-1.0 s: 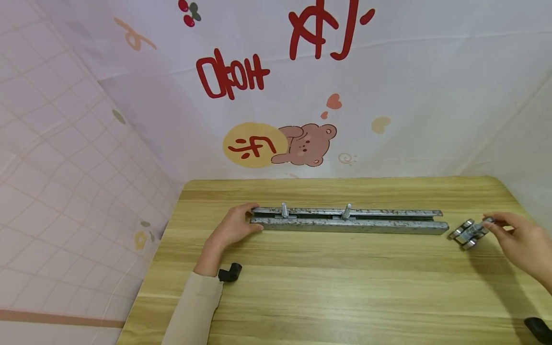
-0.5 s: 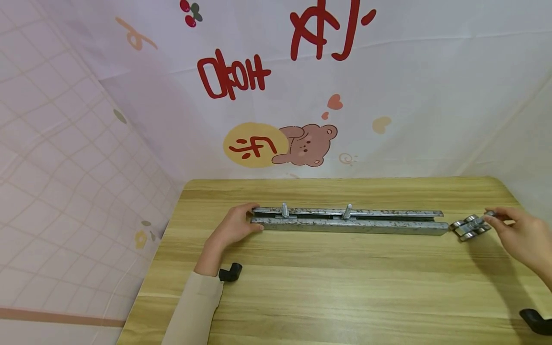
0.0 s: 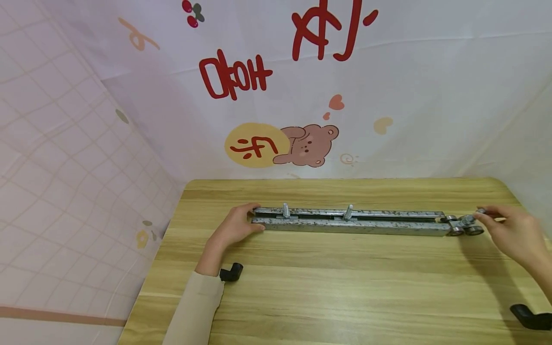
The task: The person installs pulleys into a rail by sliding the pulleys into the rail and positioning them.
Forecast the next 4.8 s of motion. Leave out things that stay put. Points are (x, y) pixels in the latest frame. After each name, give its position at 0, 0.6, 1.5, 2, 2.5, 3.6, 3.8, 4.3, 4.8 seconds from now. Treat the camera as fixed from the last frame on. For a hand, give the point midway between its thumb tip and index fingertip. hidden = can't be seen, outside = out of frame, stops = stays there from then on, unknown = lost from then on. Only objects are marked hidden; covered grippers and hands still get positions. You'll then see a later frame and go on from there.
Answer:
metal four-wheel pulley with bolt: (464, 223) (460, 224) (449, 223) (444, 221) (440, 220) (431, 220) (430, 219) (424, 219) (419, 219)
right hand: (482, 213) (475, 214) (461, 213) (455, 212) (452, 212) (443, 212) (441, 212) (435, 212) (429, 212)

